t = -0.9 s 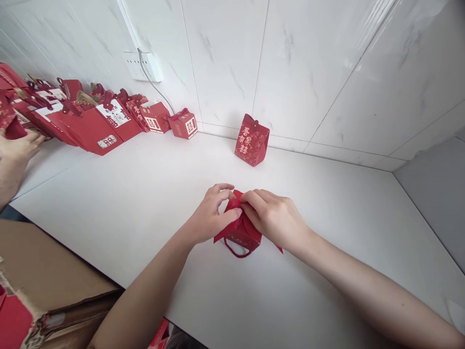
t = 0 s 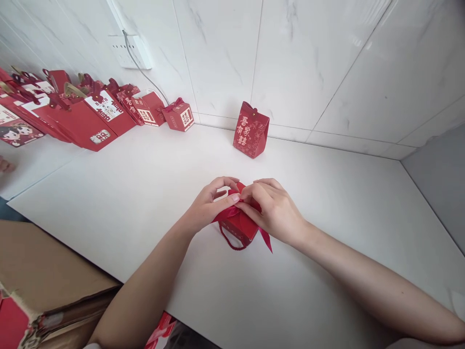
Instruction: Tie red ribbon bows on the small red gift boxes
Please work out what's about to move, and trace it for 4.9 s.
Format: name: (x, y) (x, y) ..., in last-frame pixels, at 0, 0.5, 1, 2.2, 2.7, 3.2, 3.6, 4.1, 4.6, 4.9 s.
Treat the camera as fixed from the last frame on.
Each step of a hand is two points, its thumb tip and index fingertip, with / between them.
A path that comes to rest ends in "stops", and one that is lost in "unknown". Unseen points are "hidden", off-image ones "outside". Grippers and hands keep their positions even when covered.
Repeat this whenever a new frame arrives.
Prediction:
left hand: (239, 194)/(240, 195) (237, 190)/(229, 207) (237, 193)/(227, 209) (238, 195)/(229, 210) (240, 198)/(225, 209) (239, 208)/(228, 212) (236, 198)/(222, 210) (237, 201)/(222, 211) (236, 207)/(223, 215) (235, 207)/(223, 217)
right hand: (242, 201)/(245, 204) (242, 206)/(243, 190) (263, 222)/(267, 240) (261, 226)/(263, 236) (262, 220)/(264, 236) (264, 223)/(265, 239) (266, 227)/(265, 239) (266, 231)/(284, 238) (272, 236)/(287, 245) (267, 228)/(276, 242)

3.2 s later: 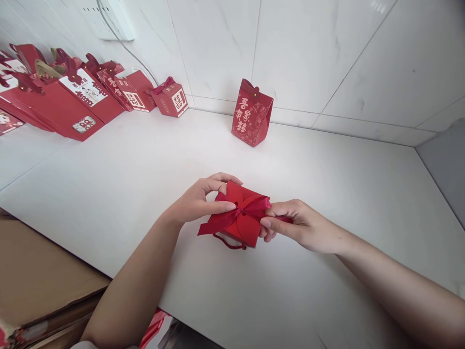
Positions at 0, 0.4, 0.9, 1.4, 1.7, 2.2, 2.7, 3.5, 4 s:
red gift box with ribbon bow: (239, 214) (238, 214) (238, 215) (233, 220) (233, 220) (233, 220) (233, 221) (232, 218) (228, 213)
left hand: (236, 206)/(223, 209) (232, 194)/(217, 208) (233, 198)/(216, 208) (233, 205)/(218, 214) (231, 205)/(219, 216) (229, 207)/(218, 216) (229, 205)/(217, 215) (224, 205)/(214, 216) (216, 203)/(210, 213)
right hand: (264, 223)/(264, 239) (266, 226)/(264, 239) (266, 232)/(286, 239) (272, 237)/(289, 247) (267, 228)/(277, 242) (268, 199)/(256, 192) (252, 204)/(251, 209) (256, 210)/(258, 216) (252, 206)/(257, 220)

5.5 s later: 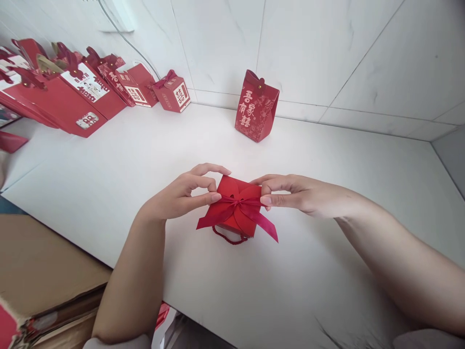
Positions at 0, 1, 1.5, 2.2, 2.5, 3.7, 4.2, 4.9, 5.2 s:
red gift box with ribbon bow: (236, 207) (239, 210) (241, 215) (242, 217) (242, 216) (251, 212) stops
left hand: (219, 195)/(208, 207) (219, 224)/(197, 231) (214, 229)/(195, 233) (245, 207)/(242, 204) (241, 209)/(243, 211) (233, 215)/(230, 210) (236, 209)/(228, 218) (236, 210)/(227, 217) (235, 201)/(222, 208)
right hand: (261, 203)/(264, 213) (264, 194)/(270, 205) (263, 202)/(273, 212) (261, 201)/(269, 211) (259, 197)/(275, 210) (282, 216)/(291, 225) (278, 213)/(289, 223) (277, 215)/(291, 221) (277, 212)/(291, 219)

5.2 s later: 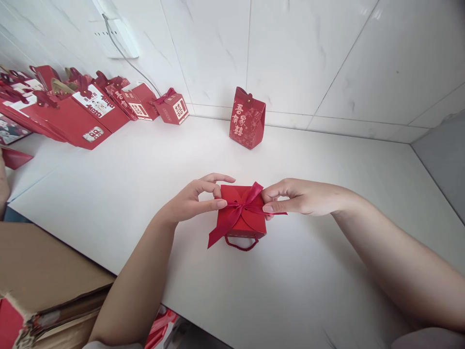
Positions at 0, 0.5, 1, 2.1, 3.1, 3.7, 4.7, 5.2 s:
red gift box with ribbon bow: (242, 210) (242, 208) (239, 207) (237, 211) (247, 223) (243, 222) (228, 182) (239, 183)
left hand: (228, 202)/(217, 209) (243, 202)/(221, 205) (235, 202)/(218, 202) (237, 214)/(235, 206) (245, 214)/(249, 195) (225, 256)/(241, 184) unknown
right hand: (265, 210)/(279, 217) (264, 211)/(282, 220) (264, 215)/(274, 226) (257, 198)/(267, 208) (248, 191)/(248, 205) (271, 148)/(259, 160) (256, 198)/(259, 165) (268, 193)/(260, 169)

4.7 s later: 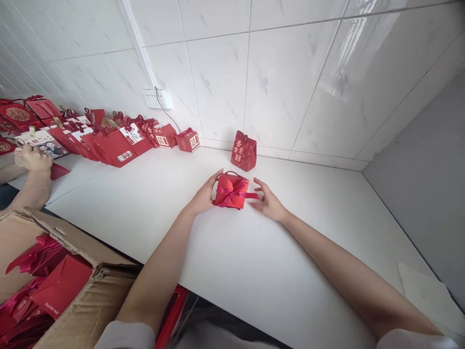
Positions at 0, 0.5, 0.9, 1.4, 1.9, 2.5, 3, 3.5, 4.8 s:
red gift box with ribbon bow: (232, 192) (240, 193) (233, 200) (233, 214) (234, 213) (238, 203) (240, 203) (242, 204) (233, 202)
right hand: (253, 204)/(254, 180) (261, 200)/(255, 183) (261, 190)/(255, 181) (238, 197)/(237, 198) (244, 203)/(246, 203) (240, 191)/(242, 197) (240, 190)/(246, 197) (241, 193)/(243, 202) (260, 175)/(259, 174)

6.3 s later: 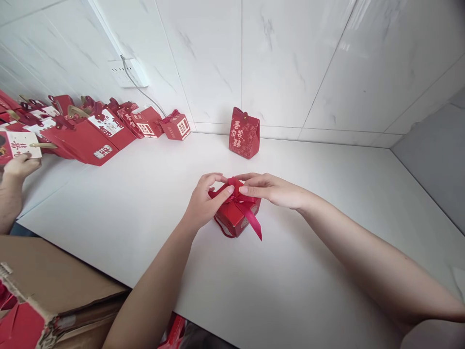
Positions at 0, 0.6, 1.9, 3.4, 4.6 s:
red gift box with ribbon bow: (236, 207) (237, 209) (237, 189) (234, 182) (233, 188)
left hand: (232, 187)/(231, 184) (231, 185)/(239, 187) (236, 190)/(231, 175) (238, 187)/(224, 161) (212, 186)/(213, 191)
right hand: (240, 189)/(240, 202) (241, 194)/(244, 200) (260, 162)/(256, 159) (237, 185)/(244, 154) (265, 188)/(257, 186)

